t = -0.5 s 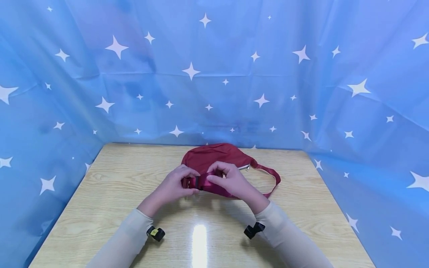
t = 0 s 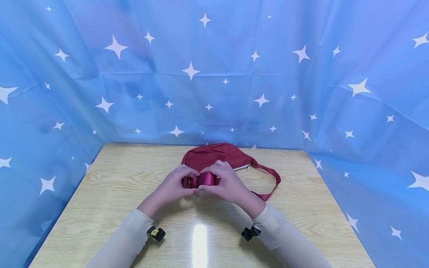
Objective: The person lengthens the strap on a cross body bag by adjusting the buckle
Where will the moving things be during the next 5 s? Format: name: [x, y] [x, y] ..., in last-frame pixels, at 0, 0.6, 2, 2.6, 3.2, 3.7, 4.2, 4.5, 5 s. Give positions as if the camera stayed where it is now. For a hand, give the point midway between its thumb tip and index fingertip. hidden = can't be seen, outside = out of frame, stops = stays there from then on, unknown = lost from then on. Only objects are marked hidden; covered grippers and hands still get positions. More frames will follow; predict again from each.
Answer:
left hand: [204, 184] [205, 184] [202, 185] [196, 184] stops
right hand: [205, 182] [209, 182] [238, 185] [238, 190] [224, 186] [237, 186] [216, 184] [224, 182] [216, 184]

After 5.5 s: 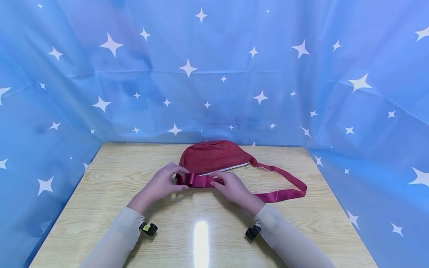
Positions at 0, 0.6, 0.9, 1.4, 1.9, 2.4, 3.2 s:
red cross body bag: [215, 158] [216, 158] [216, 157] [216, 157] [216, 157] [216, 157] [206, 158]
left hand: [193, 181] [194, 182] [193, 182] [194, 183] [193, 182] [187, 180] [163, 173]
right hand: [214, 181] [205, 182] [208, 181] [209, 183] [195, 184] [196, 180] [199, 184]

